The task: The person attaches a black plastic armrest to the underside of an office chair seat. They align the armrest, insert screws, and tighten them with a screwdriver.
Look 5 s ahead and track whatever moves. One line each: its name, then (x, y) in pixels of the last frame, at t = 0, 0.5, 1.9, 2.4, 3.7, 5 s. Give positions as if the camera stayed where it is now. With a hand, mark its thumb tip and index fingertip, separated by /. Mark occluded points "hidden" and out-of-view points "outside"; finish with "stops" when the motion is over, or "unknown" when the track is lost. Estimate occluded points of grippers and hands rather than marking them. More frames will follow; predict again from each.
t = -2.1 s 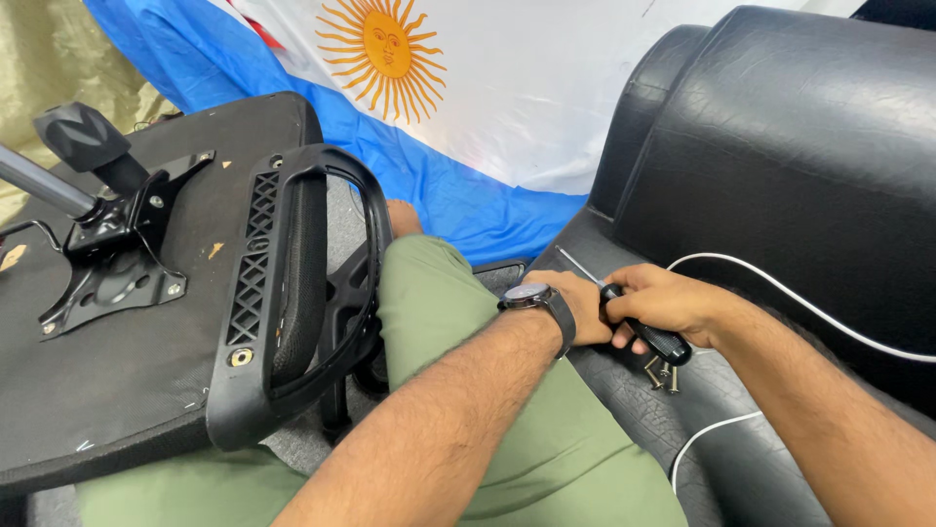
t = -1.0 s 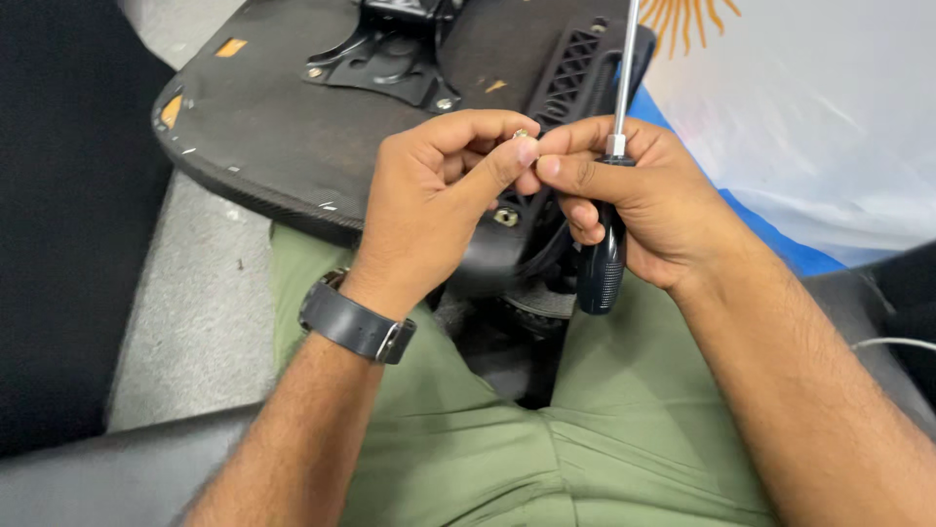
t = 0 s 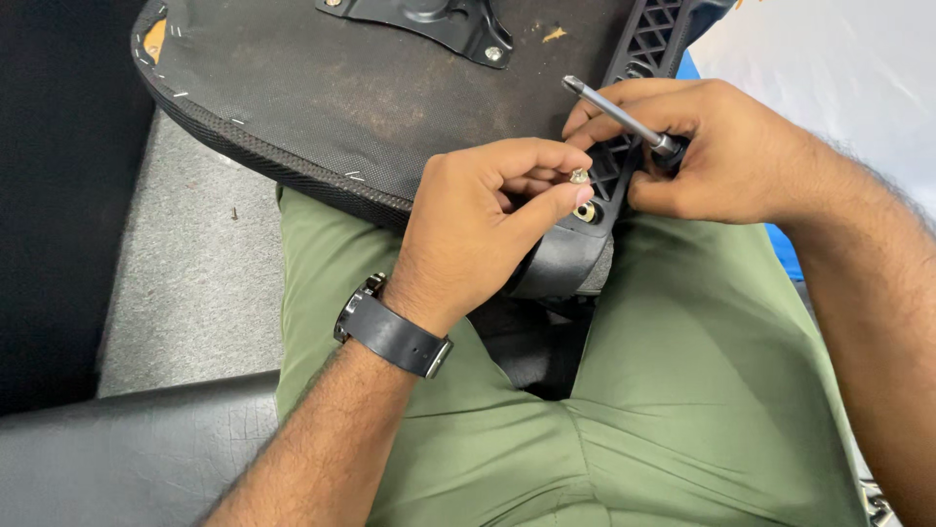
black-handled screwdriver: (660, 143) (701, 141) (668, 230) (666, 230) (663, 224) (705, 208)
small metal screw: (581, 177) (581, 181) (605, 171) (599, 172) (611, 194) (606, 199)
black plastic armrest: (632, 95) (627, 107) (643, 99) (639, 99) (642, 101) (655, 114)
left hand: (582, 191)/(582, 160) (583, 190)/(581, 166) (599, 162)/(606, 135) (591, 170)/(596, 144) (599, 204)/(606, 180) (608, 204)/(595, 188)
right hand: (641, 188)/(578, 149) (664, 174)/(644, 116) (607, 249)/(639, 251) (598, 248)/(622, 253) (596, 244)/(620, 249) (697, 164)/(647, 172)

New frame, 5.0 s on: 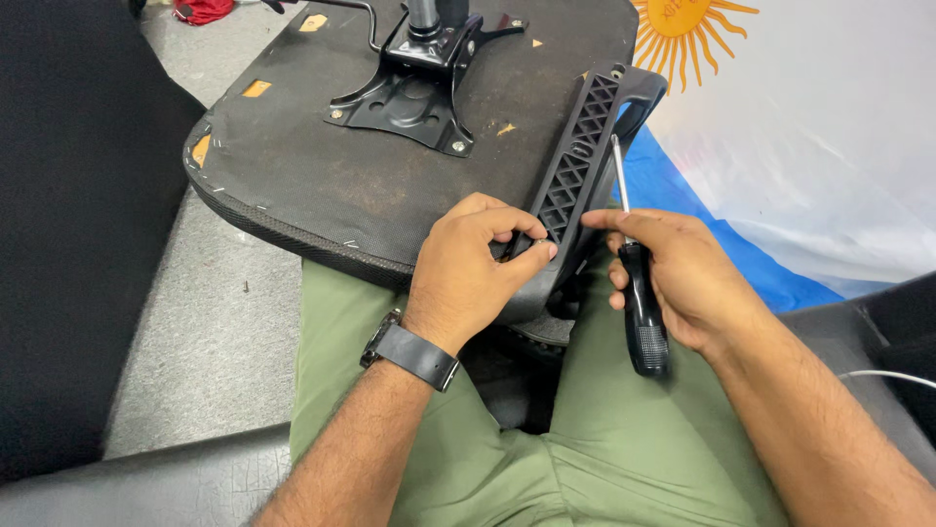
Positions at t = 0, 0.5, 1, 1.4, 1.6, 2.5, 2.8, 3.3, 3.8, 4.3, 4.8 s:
black-handled screwdriver: (632, 249) (639, 251) (677, 255) (662, 240) (656, 244) (697, 122) (692, 134) (686, 130) (660, 160) (670, 227) (602, 266)
black plastic armrest: (578, 183) (579, 181) (578, 183) (578, 185) (581, 182) (591, 176) (590, 178) (598, 189) (600, 204) (588, 205) (573, 186)
left hand: (550, 250)/(540, 239) (550, 257)/(540, 220) (551, 251)/(530, 226) (544, 250)/(548, 235) (552, 258)/(534, 228) (549, 259)/(538, 238) (557, 254)/(536, 238) (547, 258)/(542, 244) (558, 264)/(540, 252) (543, 267)/(529, 256) (541, 258)/(528, 242)
right hand: (618, 216)/(585, 225) (638, 200)/(624, 200) (671, 205)/(658, 192) (643, 211)/(636, 190) (642, 281)/(646, 196) (766, 49)/outside (742, 41)/outside (697, 53)/outside (655, 98)/(763, 6) (682, 130)/(694, 125) (609, 145)/(580, 187)

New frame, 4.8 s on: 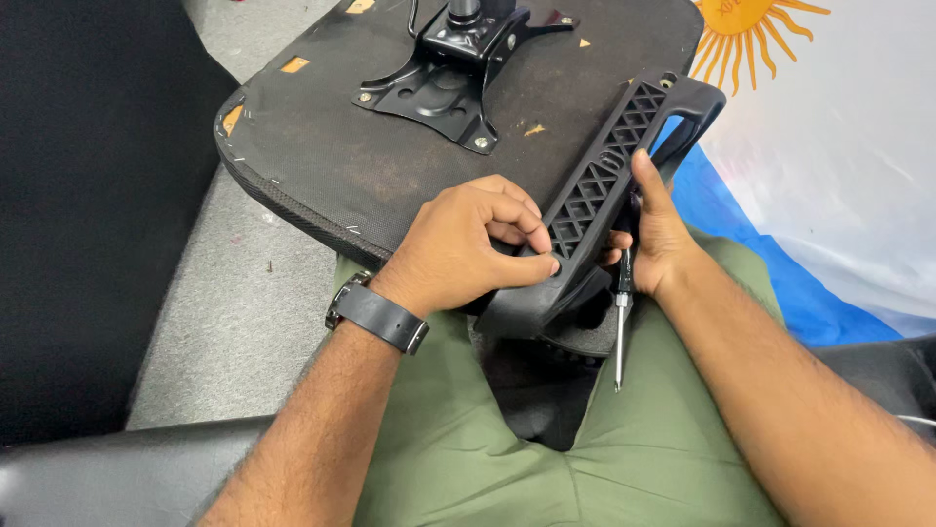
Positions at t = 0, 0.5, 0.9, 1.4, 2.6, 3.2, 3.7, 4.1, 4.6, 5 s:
black-handled screwdriver: (624, 278) (626, 284) (625, 283) (624, 279) (726, 140) (680, 179) (663, 175) (653, 176) (625, 193) (628, 189)
small metal screw: (556, 263) (550, 262) (549, 262) (567, 257) (580, 274) (576, 279) (573, 279) stops
black plastic armrest: (600, 190) (603, 191) (605, 193) (614, 195) (635, 217) (629, 228) (627, 229) (627, 229) (621, 229) (620, 226)
black office chair seat: (439, 114) (437, 112) (449, 109) (447, 114) (443, 156) stops
left hand: (552, 269)/(540, 251) (545, 272)/(533, 252) (546, 269)/(535, 249) (558, 266)/(551, 249) (574, 286)/(567, 261) (569, 292)/(568, 265) (570, 291)/(562, 265) (571, 293)/(563, 267) (563, 291)/(559, 262) (555, 289)/(555, 248)
right hand: (642, 149)/(607, 192) (618, 157)/(606, 198) (621, 158)/(608, 195) (629, 154)/(616, 195) (728, 50)/outside (674, 116)/outside (635, 136)/outside (611, 119)/outside (603, 120)/outside (628, 105)/(721, 7)

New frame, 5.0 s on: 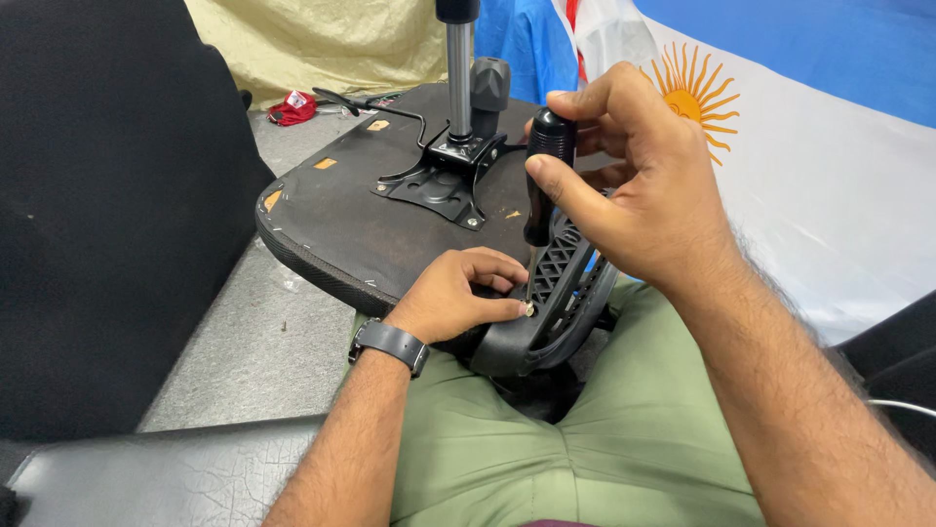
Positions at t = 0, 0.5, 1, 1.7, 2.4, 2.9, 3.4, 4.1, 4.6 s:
black-handled screwdriver: (540, 209) (547, 215) (555, 214) (550, 215) (545, 218) (553, 217) (545, 218) (557, 220) (549, 216)
left hand: (519, 315)/(519, 286) (510, 306)/(520, 284) (538, 365)/(525, 270) (534, 348)/(521, 277) stops
right hand: (534, 164)/(570, 119) (527, 169)/(579, 129) (547, 168)/(594, 125) (534, 157)/(585, 132) (545, 169)/(585, 139) (527, 161)/(588, 131) (537, 167)/(583, 134) (541, 152)/(600, 128) (556, 162)/(596, 143)

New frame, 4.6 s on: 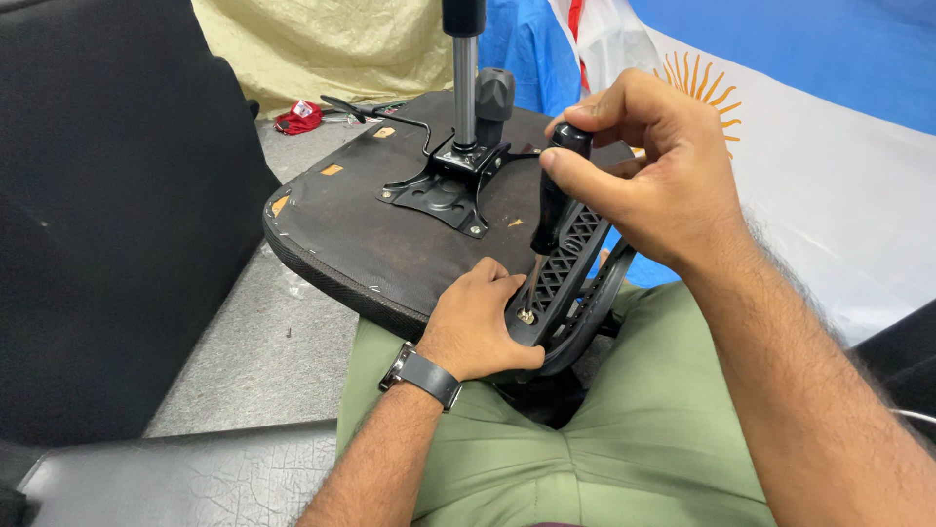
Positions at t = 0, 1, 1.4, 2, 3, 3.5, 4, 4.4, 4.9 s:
right hand: (557, 167)/(595, 147) (527, 172)/(593, 144) (535, 162)/(597, 145) (545, 165)/(595, 146) (531, 171)/(595, 146) (540, 165)/(594, 145) (548, 170)/(586, 146) (545, 170)/(597, 148) (556, 177)/(594, 158)

